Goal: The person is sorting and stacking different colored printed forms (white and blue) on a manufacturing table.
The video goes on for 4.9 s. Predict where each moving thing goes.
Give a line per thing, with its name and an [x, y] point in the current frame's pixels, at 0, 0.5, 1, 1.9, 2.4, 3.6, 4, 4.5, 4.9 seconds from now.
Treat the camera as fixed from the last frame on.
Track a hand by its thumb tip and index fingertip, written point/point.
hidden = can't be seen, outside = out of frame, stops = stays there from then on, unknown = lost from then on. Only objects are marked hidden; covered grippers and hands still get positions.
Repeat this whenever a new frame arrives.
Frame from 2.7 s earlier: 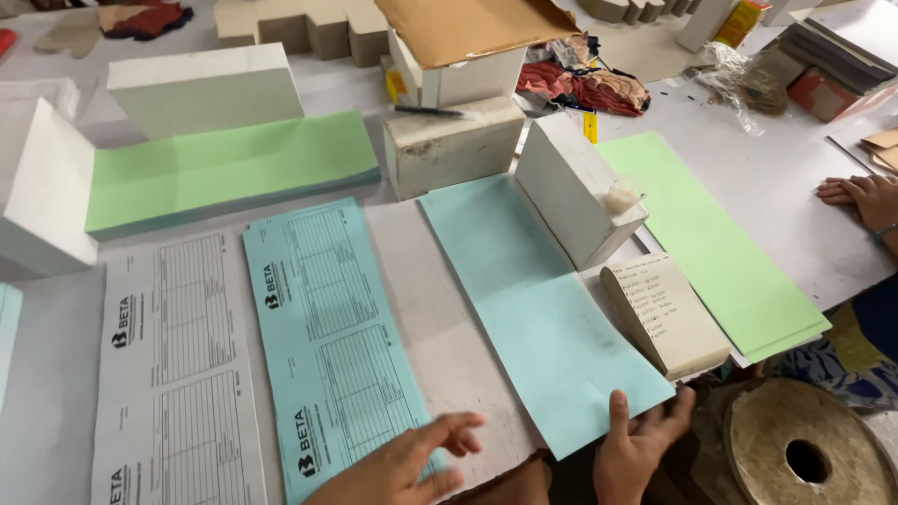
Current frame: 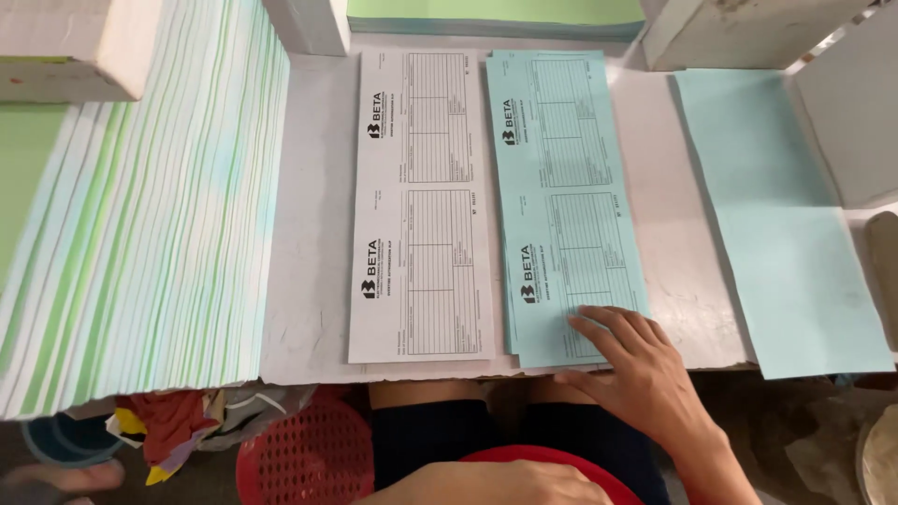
bunch of white and blue printed forms: [421, 199] [421, 199] [441, 201] [558, 210] [553, 160] [430, 207] [531, 187] [578, 203] [568, 195]
right hand: [561, 379]/[575, 319] [435, 365]/[425, 326] [451, 340]/[450, 326] [592, 377]/[580, 355] [588, 271]/[549, 226] [433, 337]/[437, 322] [581, 282]/[567, 260] [595, 361]/[593, 355] [617, 314]/[631, 291]

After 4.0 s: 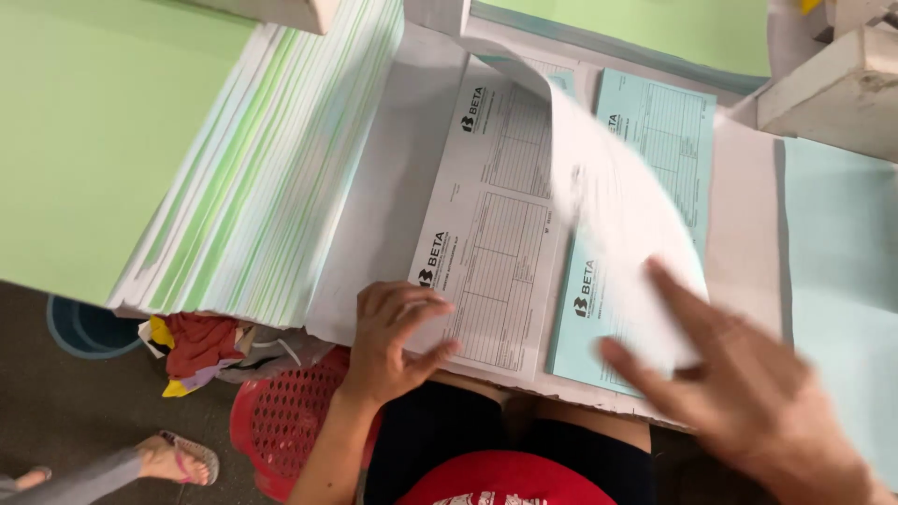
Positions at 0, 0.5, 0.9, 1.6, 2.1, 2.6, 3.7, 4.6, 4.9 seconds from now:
bunch of white and blue printed forms: [610, 210] [648, 236] [639, 226] [541, 206] [555, 178] [655, 239] [575, 211] [640, 249] [662, 244]
left hand: [442, 323]/[435, 298] [457, 349]/[463, 338] [457, 349]/[450, 345] [466, 343]/[465, 330] [468, 348]/[466, 329] [458, 344]/[457, 339] [459, 352]/[457, 346] [440, 344]/[432, 338] [451, 336]/[448, 326]
right hand: [664, 321]/[656, 295] [632, 400]/[631, 393] [667, 359]/[684, 341] [506, 348]/[497, 335] [577, 283]/[565, 241] [622, 401]/[631, 388] [502, 349]/[504, 331] [620, 401]/[633, 391] [625, 408]/[636, 395]

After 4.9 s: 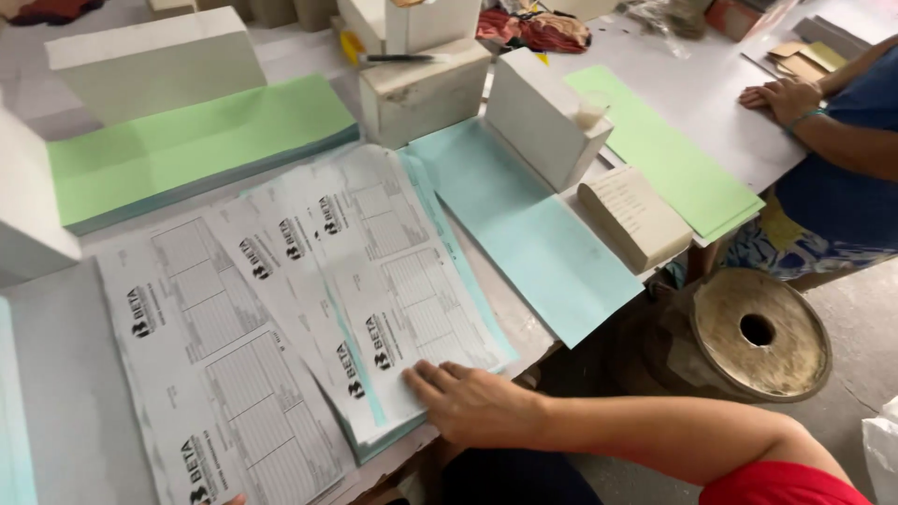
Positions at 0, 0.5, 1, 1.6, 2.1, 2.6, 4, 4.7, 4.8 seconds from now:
bunch of white and blue printed forms: [372, 281] [393, 264] [381, 277] [303, 244] [239, 336] [371, 291] [396, 192] [184, 375] [164, 351]
left hand: [308, 482]/[299, 477] [295, 495]/[291, 482] [285, 494]/outside outside outside outside/[277, 504] outside outside outside
right hand: [445, 421]/[447, 401] [467, 401]/[460, 395] [455, 371]/[458, 342] [393, 288]/[329, 283] [322, 439]/[300, 436] [473, 407]/[455, 391] [430, 177]/[377, 152] [286, 474]/[282, 454] [297, 393]/[260, 397]

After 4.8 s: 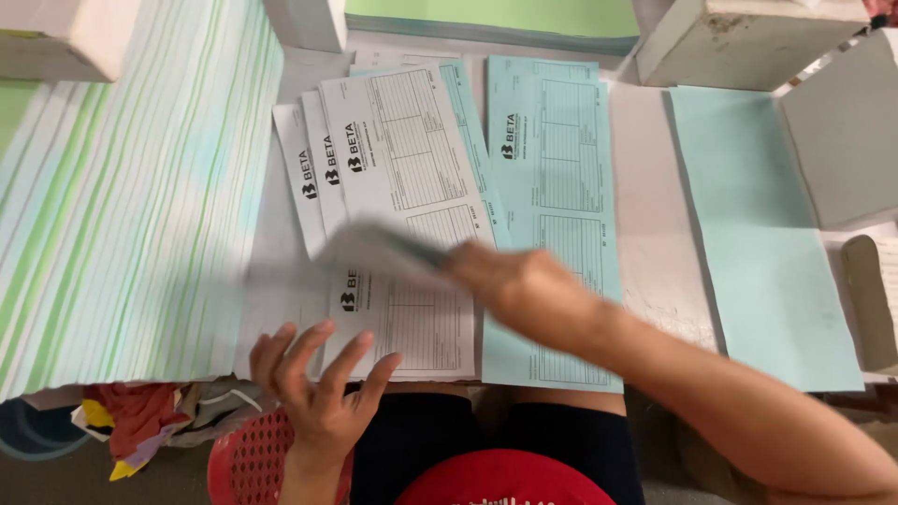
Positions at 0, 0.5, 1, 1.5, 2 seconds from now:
bunch of white and blue printed forms: [400, 175] [554, 204] [596, 152] [447, 201] [522, 202]
left hand: [398, 356]/[371, 339] [387, 356]/[385, 327] [383, 361]/[381, 351] [394, 351]/[379, 324] [413, 352]/[403, 314]
right hand: [479, 280]/[446, 263] [577, 379]/[582, 366] [663, 231]/[646, 192] [459, 351]/[453, 329] [591, 367]/[601, 357]

